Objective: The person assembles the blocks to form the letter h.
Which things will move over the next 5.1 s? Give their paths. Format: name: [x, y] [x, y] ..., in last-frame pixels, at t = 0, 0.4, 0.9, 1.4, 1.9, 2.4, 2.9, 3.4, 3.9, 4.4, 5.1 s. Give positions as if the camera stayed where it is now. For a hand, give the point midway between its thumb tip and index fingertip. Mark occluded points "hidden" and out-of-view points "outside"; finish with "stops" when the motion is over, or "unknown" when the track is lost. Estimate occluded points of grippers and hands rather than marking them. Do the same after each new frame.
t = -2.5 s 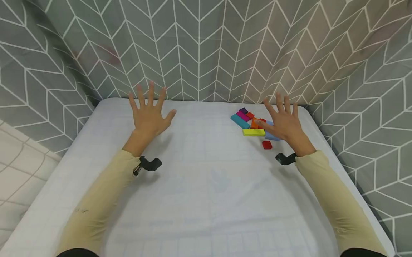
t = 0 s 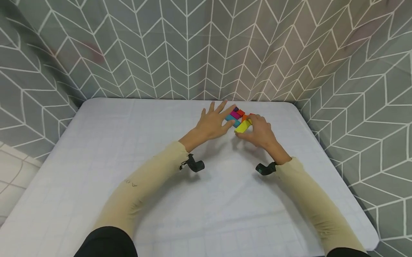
long yellow block: [243, 126] [230, 128] [214, 136] [197, 146] [182, 164] [177, 176] stops
left hand: [234, 113] [214, 116] [192, 129] [176, 144] unknown
right hand: [241, 126] [228, 129] [211, 138] [194, 148] [179, 167] [172, 179] [184, 167] [213, 135] [228, 122] stops

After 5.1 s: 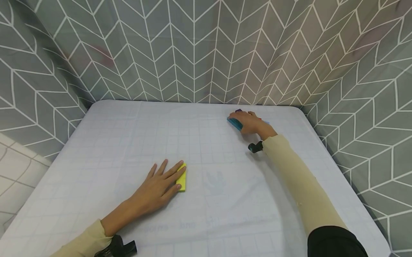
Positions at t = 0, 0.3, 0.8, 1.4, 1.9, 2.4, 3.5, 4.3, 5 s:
long teal block: [236, 124] [236, 125] [233, 125] [234, 121] [228, 120] [222, 121] [210, 125] [201, 131] [192, 141]
right hand: [235, 123] [234, 124] [231, 125] [232, 120] [226, 119] [219, 121] [207, 126] [198, 131] [188, 142]

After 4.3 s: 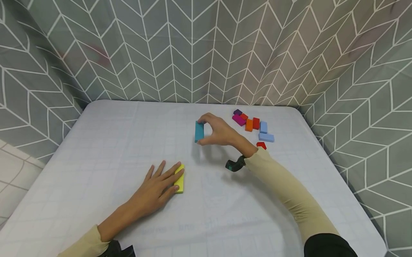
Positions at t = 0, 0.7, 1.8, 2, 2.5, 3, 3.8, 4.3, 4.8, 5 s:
long teal block: [200, 131] [190, 141] [182, 151] stops
left hand: [180, 180] [180, 181] [180, 181] [180, 181] [180, 181] [180, 179] [184, 167] stops
right hand: [196, 132] [186, 142] [177, 152] [177, 152] [176, 154] [177, 154] [237, 124] [255, 127] [263, 133] [265, 134]

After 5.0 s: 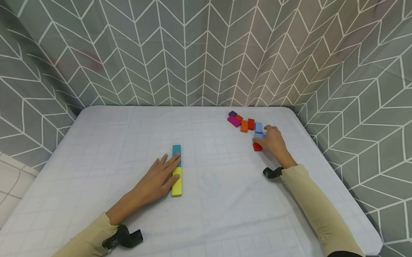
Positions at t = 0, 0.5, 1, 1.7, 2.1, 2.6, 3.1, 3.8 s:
light blue block: [261, 136] [261, 136] [262, 135] [257, 129] [249, 126] [235, 123] [217, 122] [201, 125]
right hand: [260, 134] [262, 136] [263, 135] [257, 129] [249, 125] [234, 123] [215, 122] [198, 125]

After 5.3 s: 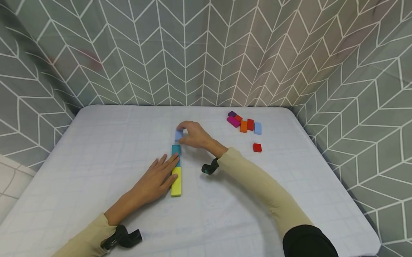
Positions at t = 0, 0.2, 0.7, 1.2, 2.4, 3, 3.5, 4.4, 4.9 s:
right hand: [175, 135] [174, 137] [173, 139] [173, 139] [208, 125] [226, 123] [237, 124] [254, 126] [256, 128]

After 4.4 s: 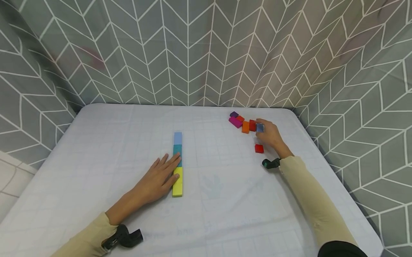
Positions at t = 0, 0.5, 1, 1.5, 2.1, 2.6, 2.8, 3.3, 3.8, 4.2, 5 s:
light blue block: [260, 128] [260, 129] [260, 129] [260, 126] [253, 123] [247, 120] [245, 119] [236, 117] [226, 116] [219, 116] [204, 116]
right hand: [257, 127] [258, 129] [258, 129] [260, 125] [252, 122] [246, 119] [243, 118] [234, 117] [224, 116] [216, 115] [201, 116]

